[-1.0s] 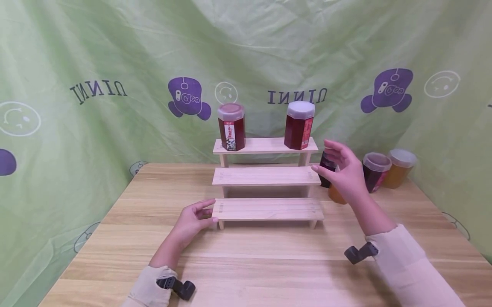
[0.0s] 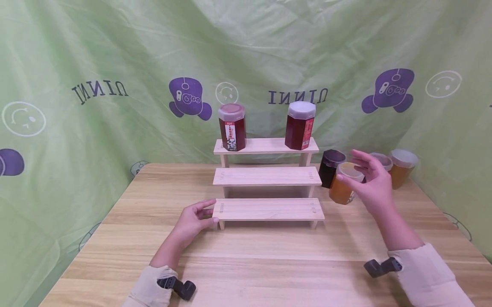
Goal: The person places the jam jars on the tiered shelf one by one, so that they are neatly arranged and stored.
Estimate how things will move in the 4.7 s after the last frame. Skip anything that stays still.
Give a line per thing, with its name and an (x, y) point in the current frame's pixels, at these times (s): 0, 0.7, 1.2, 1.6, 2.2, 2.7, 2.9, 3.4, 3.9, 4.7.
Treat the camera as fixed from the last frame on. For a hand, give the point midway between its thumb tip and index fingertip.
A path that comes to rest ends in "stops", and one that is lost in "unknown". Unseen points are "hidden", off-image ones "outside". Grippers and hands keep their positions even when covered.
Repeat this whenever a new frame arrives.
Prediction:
right hand: (348, 165) (358, 170) (360, 175) (359, 177) (356, 179) (355, 180) (356, 181) (356, 184) (356, 185) (361, 182)

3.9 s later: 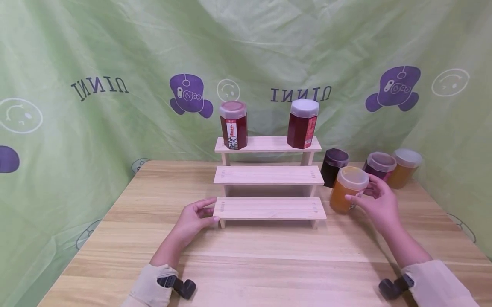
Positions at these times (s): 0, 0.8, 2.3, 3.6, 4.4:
orange jam jar: (349, 189) (352, 186) (332, 175) (293, 171) (267, 166)
right hand: (359, 185) (364, 182) (343, 170) (300, 164) (272, 160)

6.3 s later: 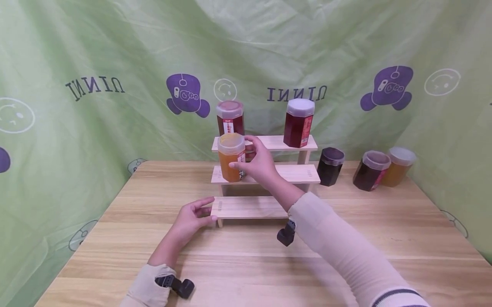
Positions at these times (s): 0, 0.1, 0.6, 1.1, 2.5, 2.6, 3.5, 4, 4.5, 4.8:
right hand: (236, 151) (236, 150) (237, 153) (251, 159) (294, 178) (297, 178) (328, 177) (341, 173) (345, 170) (346, 166)

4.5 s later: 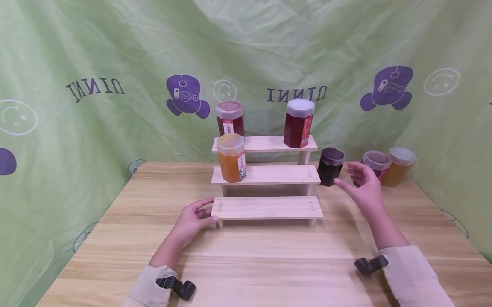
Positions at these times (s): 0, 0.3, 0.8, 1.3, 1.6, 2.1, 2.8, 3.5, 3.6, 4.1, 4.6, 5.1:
dark purple jam jar: (331, 166) (331, 166) (331, 166) (331, 166) (331, 167) (331, 169) (332, 176) (334, 178) (334, 178) (338, 181) (341, 180) (345, 176)
right hand: (345, 171) (346, 166) (342, 162) (339, 160) (337, 162) (338, 165) (340, 172) (342, 173) (343, 173) (345, 177) (349, 177) (352, 173)

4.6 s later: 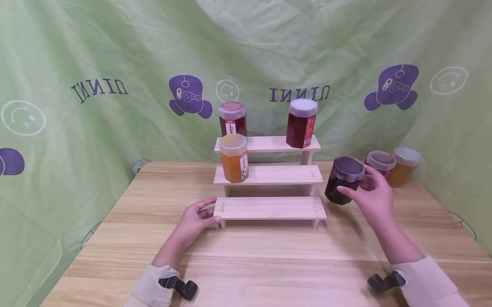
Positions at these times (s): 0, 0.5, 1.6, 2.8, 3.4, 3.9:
dark purple jam jar: (344, 181) (348, 176) (335, 164) (309, 159) stops
right hand: (352, 177) (356, 173) (343, 158) (317, 151) (314, 150) (315, 158)

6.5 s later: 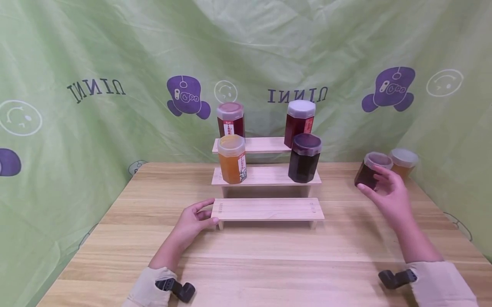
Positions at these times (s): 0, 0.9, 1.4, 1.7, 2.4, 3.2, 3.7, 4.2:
dark red jam jar with pink label: (373, 171) (373, 171) (373, 171) (374, 172) (373, 174) (364, 179) (360, 181) (359, 181)
right hand: (371, 176) (387, 172) (384, 170) (381, 170) (380, 172) (372, 177) (369, 177) (368, 179)

